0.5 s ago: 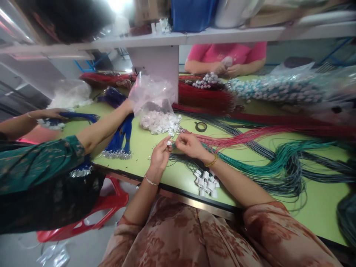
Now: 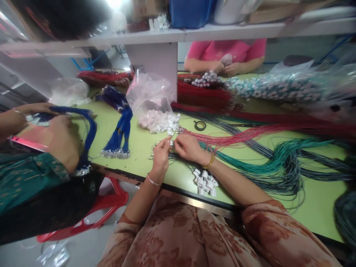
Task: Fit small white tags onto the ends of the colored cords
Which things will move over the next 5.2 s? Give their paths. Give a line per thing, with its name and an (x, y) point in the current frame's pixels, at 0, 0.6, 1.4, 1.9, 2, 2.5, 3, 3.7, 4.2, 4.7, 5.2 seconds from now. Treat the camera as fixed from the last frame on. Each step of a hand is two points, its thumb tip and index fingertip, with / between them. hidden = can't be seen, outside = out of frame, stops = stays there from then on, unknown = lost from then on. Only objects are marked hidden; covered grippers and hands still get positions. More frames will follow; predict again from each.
small white tag: (171, 142) (171, 141) (174, 145) (170, 147) (170, 147) (172, 147) (169, 142) (174, 143) (178, 141) stops
thin green cord: hidden hidden hidden (182, 140) (182, 140) (176, 134) (178, 141) (182, 144) (190, 142) stops
left hand: (171, 141)/(171, 138) (170, 139)/(172, 136) (175, 143)/(175, 139) (170, 145)/(171, 143) (170, 145)/(171, 143) (173, 145)/(173, 143) (167, 140)/(168, 139) (175, 140)/(175, 139) (179, 139)/(179, 138) stops
right hand: (176, 145)/(178, 147) (179, 145)/(181, 147) (176, 147)/(180, 150) (181, 140)/(181, 142) (181, 139)/(181, 141) (171, 133)/(172, 134) (176, 140)/(178, 143) (178, 143)/(182, 146) (189, 131)/(191, 132) (191, 130)/(193, 133) (186, 129)/(186, 132)

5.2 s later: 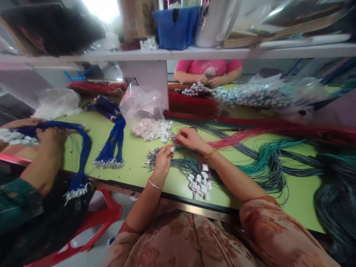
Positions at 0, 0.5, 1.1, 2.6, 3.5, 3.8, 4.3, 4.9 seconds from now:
small white tag: hidden hidden hidden hidden hidden hidden (143, 138) (150, 146)
thin red cord: (177, 137) (176, 145) (177, 147) (179, 149) hidden hidden hidden hidden
thin dark green cord: hidden hidden hidden hidden hidden hidden (167, 152) (157, 145)
left hand: (172, 147)/(173, 146) (169, 146)/(169, 144) (173, 147)/(173, 145) (175, 147)/(174, 145) (180, 150)/(186, 146) (162, 144)/(166, 145) (144, 135)/(142, 134) (149, 144)/(148, 144)
right hand: (178, 136)/(179, 139) (177, 146)/(179, 149) (178, 149)/(183, 152) (178, 149)/(182, 153) (169, 161)/(170, 160) (170, 159)/(170, 160) (171, 155)/(171, 156) (157, 146)/(160, 148)

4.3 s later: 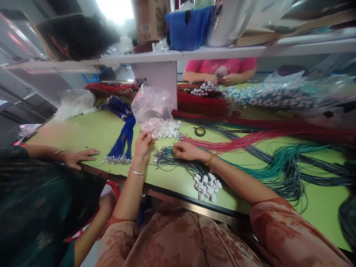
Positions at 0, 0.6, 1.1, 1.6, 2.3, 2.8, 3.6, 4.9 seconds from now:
small white tag: (151, 136) (158, 145) (165, 147) (168, 145) (172, 148) (173, 151) (171, 154) (173, 148)
thin dark green cord: (174, 151) (165, 144) (171, 149) (176, 148) (176, 150) (177, 152) (181, 157) hidden
left hand: (152, 134)/(151, 133) (157, 143)/(157, 142) (165, 145)/(165, 145) (168, 143)/(168, 143) (173, 145)/(172, 145) (173, 148)/(173, 147) (172, 151)/(172, 150) (171, 146)/(172, 144)
right hand: (179, 154)/(179, 155) (165, 144)/(168, 146) (173, 149)/(173, 151) (180, 148)/(179, 149) (177, 152)/(178, 153) (177, 152)/(179, 154) (180, 142)/(180, 143) (180, 150)/(182, 150)

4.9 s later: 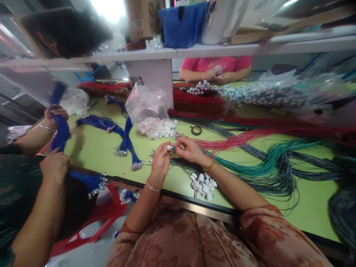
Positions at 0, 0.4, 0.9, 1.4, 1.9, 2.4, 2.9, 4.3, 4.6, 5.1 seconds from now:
small white tag: (169, 148) (174, 147) (175, 145) (176, 147) (177, 146) (179, 148) hidden hidden hidden hidden
small white tag: hidden hidden hidden hidden hidden hidden hidden hidden (154, 135) (164, 142)
thin green cord: (176, 147) (179, 149) (184, 147) (184, 147) hidden hidden hidden hidden hidden hidden
thin red cord: hidden hidden (186, 134) (183, 135) (183, 144) (184, 147) hidden hidden hidden hidden
thin dark green cord: hidden hidden hidden hidden hidden hidden hidden (177, 146) (166, 137) (171, 144)
left hand: (168, 146)/(168, 144) (173, 145)/(173, 144) (176, 143)/(176, 142) (176, 144)/(176, 143) (176, 144)/(177, 142) (180, 145)/(181, 142) (214, 177)/(223, 171) (161, 141)/(162, 140) (160, 135)/(156, 135) (163, 141)/(163, 140)
right hand: (177, 149)/(178, 150) (178, 148)/(179, 150) (186, 133)/(185, 136) (185, 134)/(185, 136) (184, 146)/(188, 150) (185, 148)/(187, 151) (185, 141)/(187, 144) (179, 148)/(181, 149) (165, 139)/(168, 141) (172, 144)/(174, 147)

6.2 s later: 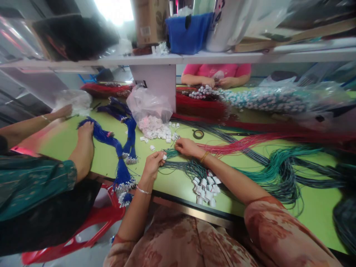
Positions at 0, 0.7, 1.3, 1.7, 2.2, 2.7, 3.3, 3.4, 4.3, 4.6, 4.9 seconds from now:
small white tag: (165, 157) (168, 155) (169, 149) (171, 146) (176, 146) (180, 147) (178, 148) (178, 149) (178, 148) (179, 147) (181, 148)
thin green cord: (176, 149) (172, 144) (168, 139) (178, 146) (181, 146) (184, 148) (188, 150) (188, 151) hidden hidden hidden
thin red cord: hidden hidden hidden hidden hidden hidden (184, 141) (186, 141) (184, 147) stops
left hand: (165, 153)/(166, 154) (168, 151)/(169, 152) (168, 147)/(169, 146) (171, 144)/(172, 143) (175, 143)/(176, 143) (180, 143)/(181, 143) (179, 146)/(179, 145) (179, 146)/(179, 145) (177, 144)/(179, 144) (179, 144)/(179, 144) (181, 145)/(182, 144)
right hand: (177, 148)/(177, 148) (175, 140)/(175, 140) (169, 138)/(169, 139) (181, 147)/(181, 149) (180, 146)/(183, 150) (183, 148)/(187, 152) (185, 142)/(187, 143) (187, 141)/(188, 144) (186, 149)/(187, 150) stops

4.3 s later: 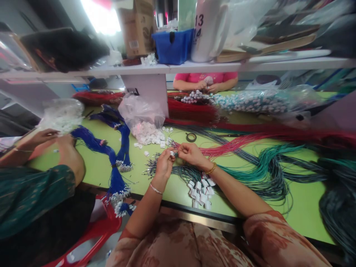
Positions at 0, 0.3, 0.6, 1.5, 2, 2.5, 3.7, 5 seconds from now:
small white tag: hidden hidden hidden hidden hidden (135, 141) (159, 151) (165, 151)
thin dark green cord: hidden hidden hidden hidden hidden (173, 157) (166, 151) (171, 153)
left hand: (171, 149)/(173, 150) (172, 149)/(173, 149) (175, 150)/(175, 149) (221, 203)/(224, 193) (146, 158)/(149, 159) (136, 142)/(136, 141) (158, 149)/(159, 148) (164, 149)/(165, 148)
right hand: (179, 154)/(181, 155) (180, 154)/(182, 156) (177, 154)/(182, 156) (171, 167)/(173, 167) (171, 164)/(172, 166) (176, 163)/(178, 162) (167, 152)/(170, 155) (173, 155)/(175, 157)

